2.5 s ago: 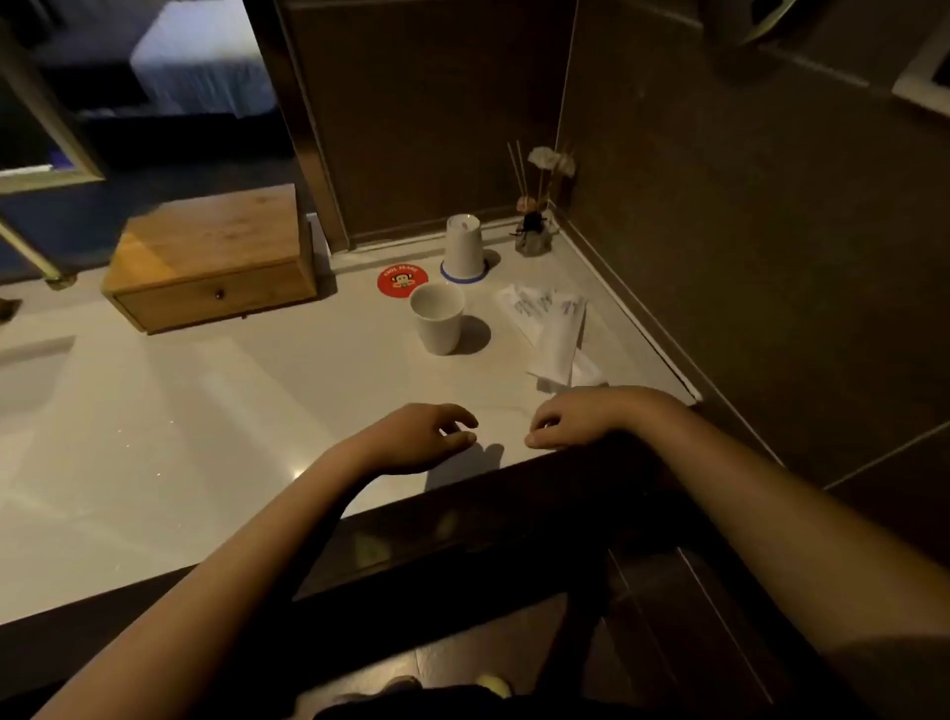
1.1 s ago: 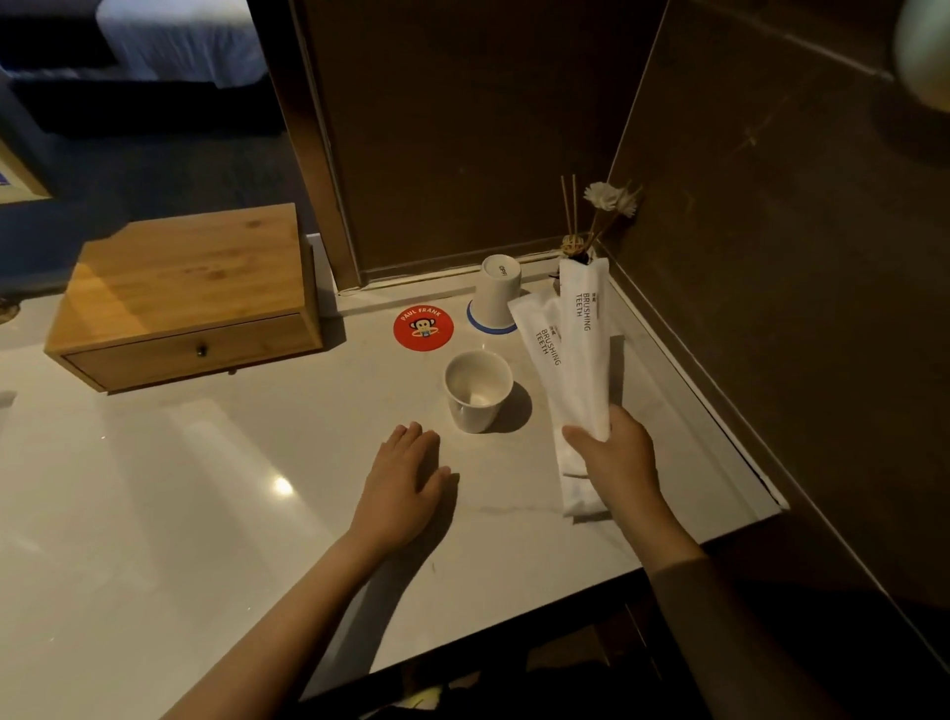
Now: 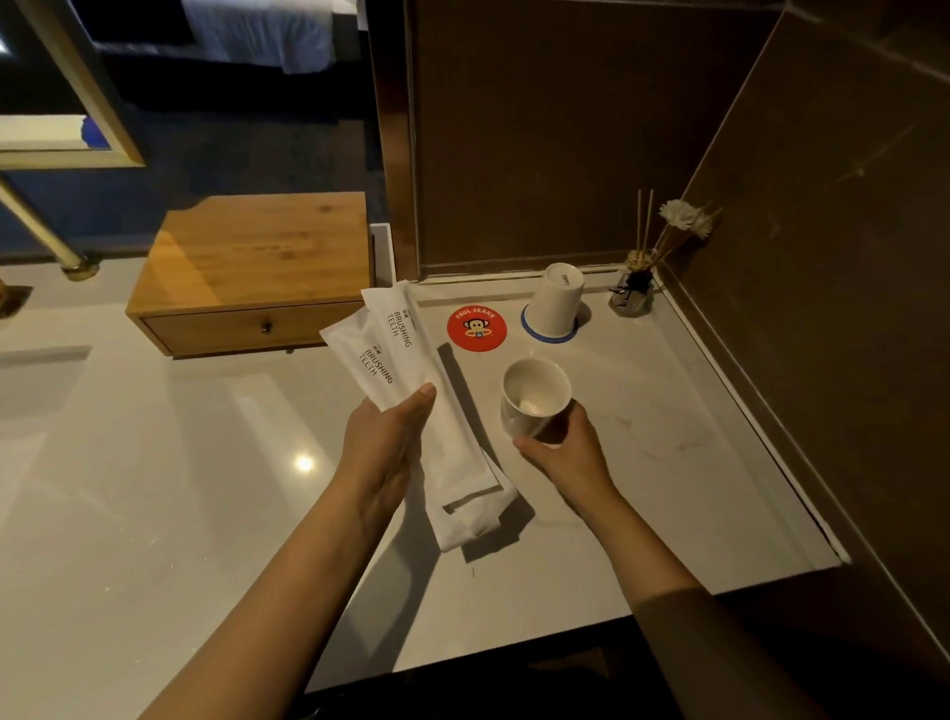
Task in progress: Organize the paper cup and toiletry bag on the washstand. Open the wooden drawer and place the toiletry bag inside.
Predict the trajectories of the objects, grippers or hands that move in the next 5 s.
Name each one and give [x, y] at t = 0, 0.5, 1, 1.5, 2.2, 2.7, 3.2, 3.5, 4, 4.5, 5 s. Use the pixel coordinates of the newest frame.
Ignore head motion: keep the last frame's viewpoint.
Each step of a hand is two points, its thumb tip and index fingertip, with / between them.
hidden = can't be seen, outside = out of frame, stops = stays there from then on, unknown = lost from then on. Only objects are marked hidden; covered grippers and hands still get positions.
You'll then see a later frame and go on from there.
white paper cup: [534, 396] [531, 371] [515, 312] [476, 316] stops
white toothbrush packet: [430, 393] [405, 350] [395, 332] [396, 313] [393, 304] [390, 313] [350, 355] [327, 400] [249, 444] [113, 423] [98, 383]
white toothbrush packet: [404, 416] [381, 370] [375, 350] [374, 336] [373, 326] [370, 338] [330, 384] [312, 433] [233, 474] [110, 457] [96, 414]
left hand: [430, 385]/[410, 365] [410, 346]/[387, 330] [396, 328]/[370, 316] [391, 313]/[366, 305] [388, 310]/[364, 303] [385, 316]/[362, 310] [342, 352]/[308, 343] [316, 396]/[291, 386] [244, 436]/[221, 426] [135, 416]/[120, 401] [120, 371]/[94, 361]
right hand: [507, 442]/[548, 399] [492, 403]/[542, 365] [502, 330]/[530, 300] [480, 327]/[479, 274] [466, 331]/[491, 294] [467, 333]/[492, 296] [467, 333]/[489, 292] [466, 330]/[489, 294] [377, 373]/[381, 365] [257, 332]/[245, 342] [262, 344]/[243, 358]

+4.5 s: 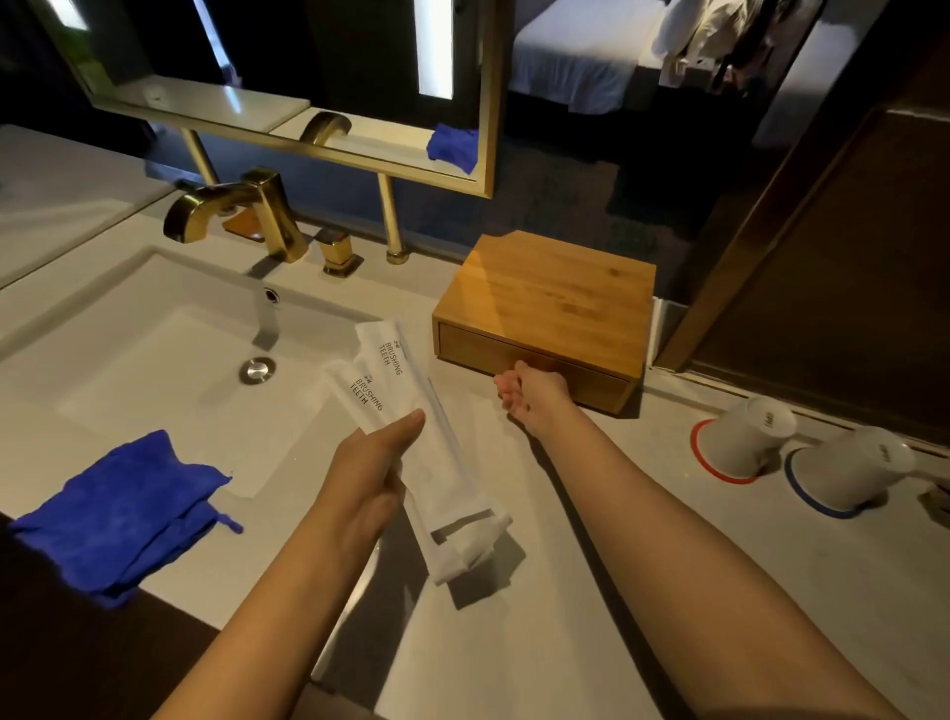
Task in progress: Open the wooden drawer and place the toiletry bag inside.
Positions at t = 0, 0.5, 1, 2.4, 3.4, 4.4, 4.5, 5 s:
white toothbrush packet: [422, 428] [407, 371] [395, 380] [366, 428] [493, 406] [507, 394] [474, 388] [474, 388]
white toothbrush packet: [405, 451] [400, 402] [390, 408] [373, 446] [373, 388] [421, 387] [434, 389] [454, 392]
white toothbrush packet: hidden hidden hidden hidden [382, 415] [424, 418] [430, 418] [447, 403]
wooden drawer with knob: [527, 368] [523, 373] [509, 401] [484, 491] stops
left hand: [425, 418]/[416, 397] [426, 373]/[408, 354] [417, 372]/[394, 355] [410, 396]/[397, 378] [378, 358]/[373, 347] [426, 362]/[422, 351] [436, 364]/[437, 355] [455, 367]/[453, 356]
right hand: [515, 368]/[506, 375] [515, 380]/[499, 388] [533, 385]/[532, 364] [504, 465]/[499, 459] [559, 402]/[549, 394] [555, 399]/[549, 394] [527, 381]/[526, 382] [468, 403]/[490, 399]

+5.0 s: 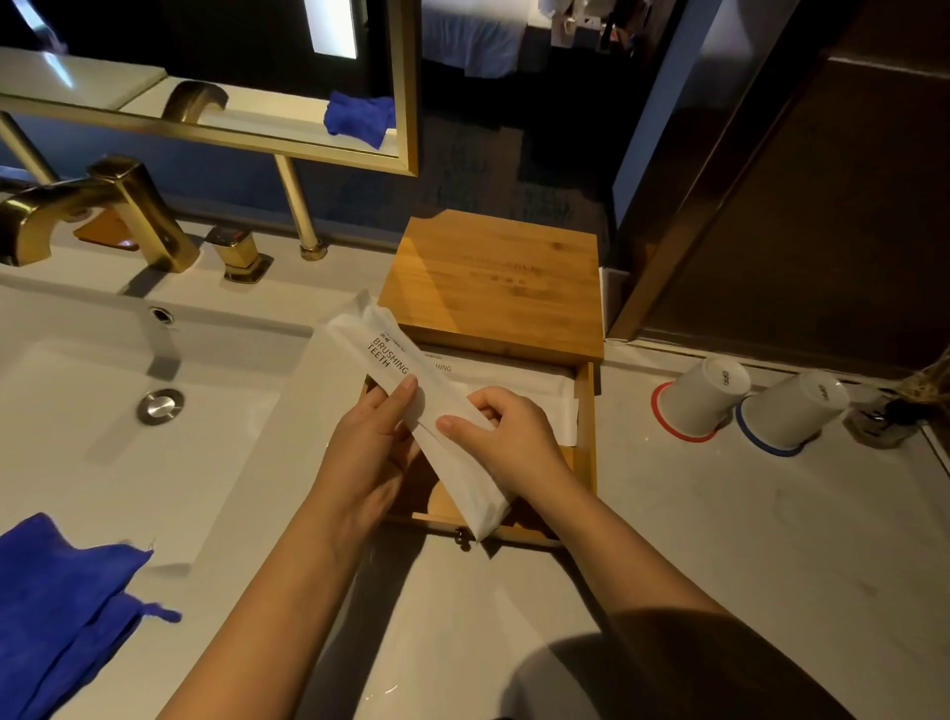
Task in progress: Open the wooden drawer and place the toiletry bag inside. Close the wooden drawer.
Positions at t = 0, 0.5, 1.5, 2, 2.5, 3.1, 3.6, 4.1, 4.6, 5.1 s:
white toothbrush packet: [427, 417] [499, 389] [475, 452] stops
white toothbrush packet: [413, 423] [321, 406] [327, 411] [343, 411] [401, 406] [471, 398] [468, 483] [466, 486] [465, 497] [465, 497]
left hand: [414, 380]/[411, 368] [312, 381]/[308, 368] [318, 386]/[305, 374] [335, 387]/[328, 372] [393, 379]/[388, 368] [369, 399]/[366, 370] [366, 403]/[391, 391] [364, 405]/[387, 393] [362, 405]/[378, 386] [362, 406]/[385, 391]
right hand: [435, 417]/[456, 406] [509, 400]/[511, 394] [491, 452]/[479, 420] [493, 441]/[485, 421] [471, 393]/[470, 397] [505, 387]/[496, 372] [488, 460]/[477, 456] [493, 461]/[493, 460] [482, 468]/[463, 470] [454, 538]/[438, 547]

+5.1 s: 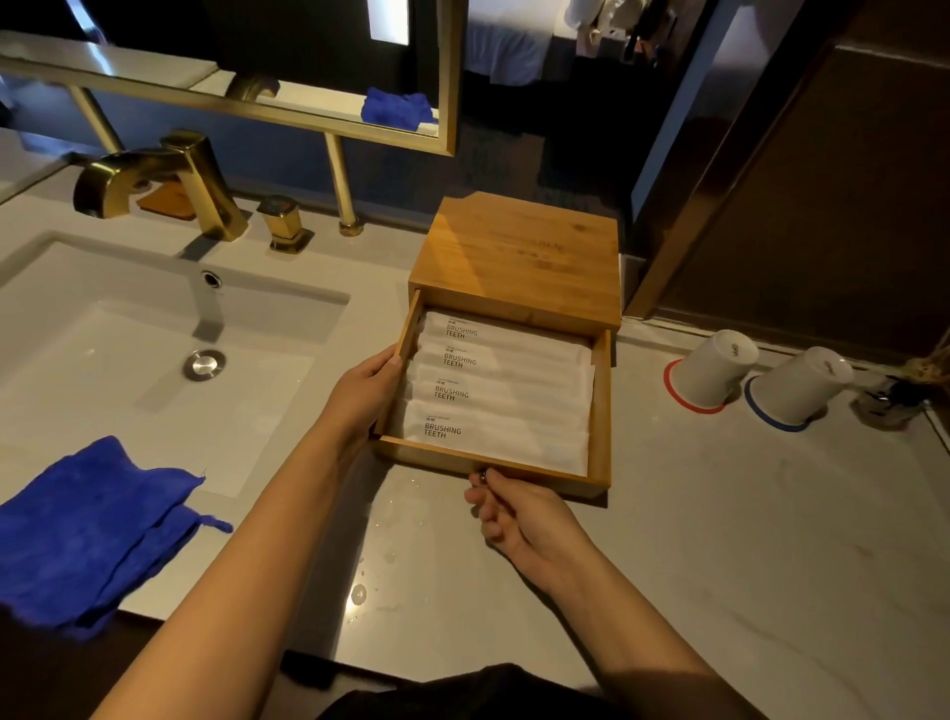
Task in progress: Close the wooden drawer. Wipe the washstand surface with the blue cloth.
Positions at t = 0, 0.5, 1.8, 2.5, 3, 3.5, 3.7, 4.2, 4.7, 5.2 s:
wooden drawer with knob: [488, 460] [485, 453] [498, 381] [508, 329] [517, 326] [503, 325] stops
blue cloth: [97, 531] [97, 531] [97, 531] [97, 531] [97, 531] [97, 531] [97, 531] [77, 536] [118, 539] [329, 477]
left hand: [399, 355]/[420, 342] [453, 296]/[440, 252] [475, 277]/[474, 242] [475, 277]/[474, 242] [469, 316]/[461, 266] [301, 460]/[293, 433] [192, 512]/[186, 494] [92, 553]/[29, 522] [76, 538]/[73, 548] [278, 475]/[293, 456]
right hand: [479, 475]/[463, 482] [466, 473]/[455, 481] [485, 389]/[474, 393] [503, 328]/[490, 338] [507, 319]/[503, 343] [343, 434]/[356, 425] [236, 485]/[232, 454] [107, 535]/[84, 485] [135, 495]/[133, 488] [342, 437]/[337, 431]

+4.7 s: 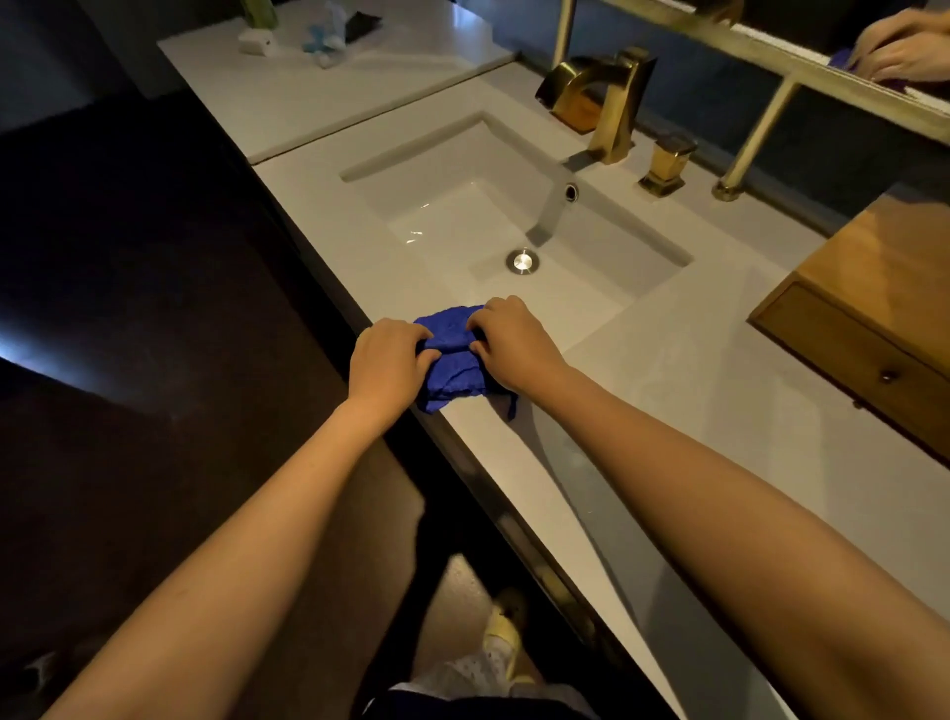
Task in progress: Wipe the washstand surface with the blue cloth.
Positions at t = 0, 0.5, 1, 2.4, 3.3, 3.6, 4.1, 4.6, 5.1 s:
blue cloth: [453, 356] [626, 402] [812, 496] [767, 433] [673, 350] [641, 360] [709, 421] [685, 484] [703, 464]
left hand: [435, 339]/[427, 344] [598, 381]/[614, 373] [803, 452]/[807, 455] [701, 274]/[725, 249] [693, 261]/[714, 235] [703, 290]/[733, 283] [692, 312]/[729, 294] [690, 314]/[727, 295] [689, 315]/[720, 294]
right hand: [477, 332]/[474, 327] [670, 383]/[660, 375] [869, 494]/[890, 494] [732, 379]/[799, 386] [637, 309]/[691, 292] [606, 329]/[637, 297] [672, 396]/[714, 364] [665, 432]/[724, 449] [675, 414]/[737, 409]

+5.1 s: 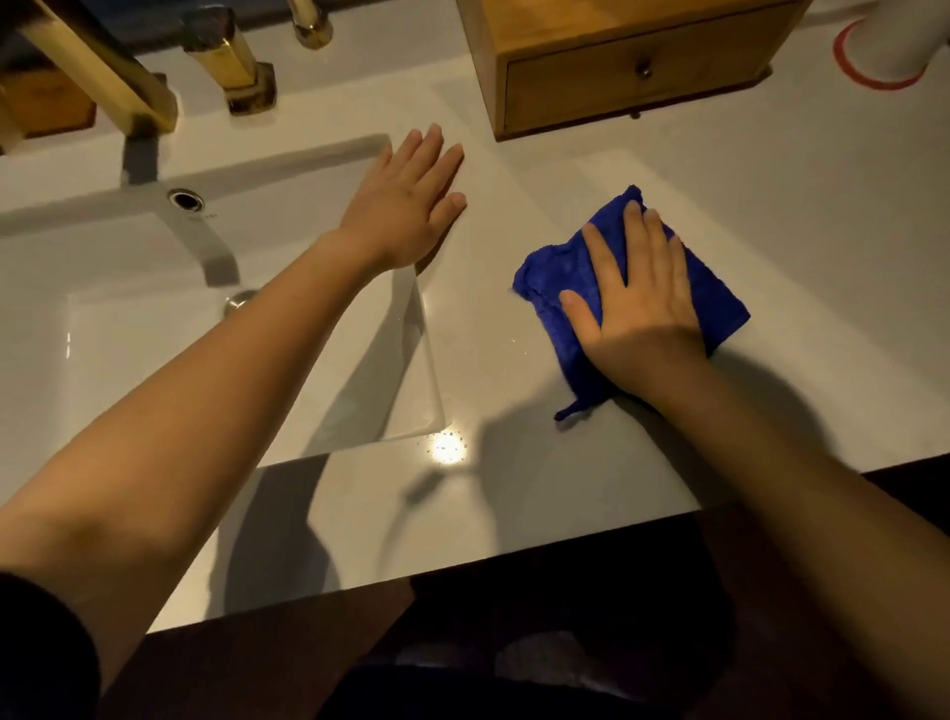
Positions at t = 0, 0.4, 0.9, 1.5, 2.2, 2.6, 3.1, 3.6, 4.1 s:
blue cloth: [626, 297] [619, 301] [676, 305] [663, 310] [479, 392] [587, 376] [641, 440] [544, 468] [670, 366]
left hand: [460, 192]/[452, 141] [453, 372]/[416, 315] [443, 481]/[376, 420] [441, 477]/[379, 419] [427, 498]/[342, 438] [413, 520]/[333, 459] [409, 519]/[337, 459] [408, 516]/[334, 454] [409, 519]/[341, 445]
right hand: [568, 291]/[594, 226] [558, 335]/[535, 266] [615, 333]/[603, 252] [592, 318]/[595, 245] [406, 406]/[401, 343] [538, 404]/[505, 343] [572, 428]/[608, 360] [549, 427]/[567, 365] [639, 302]/[651, 293]

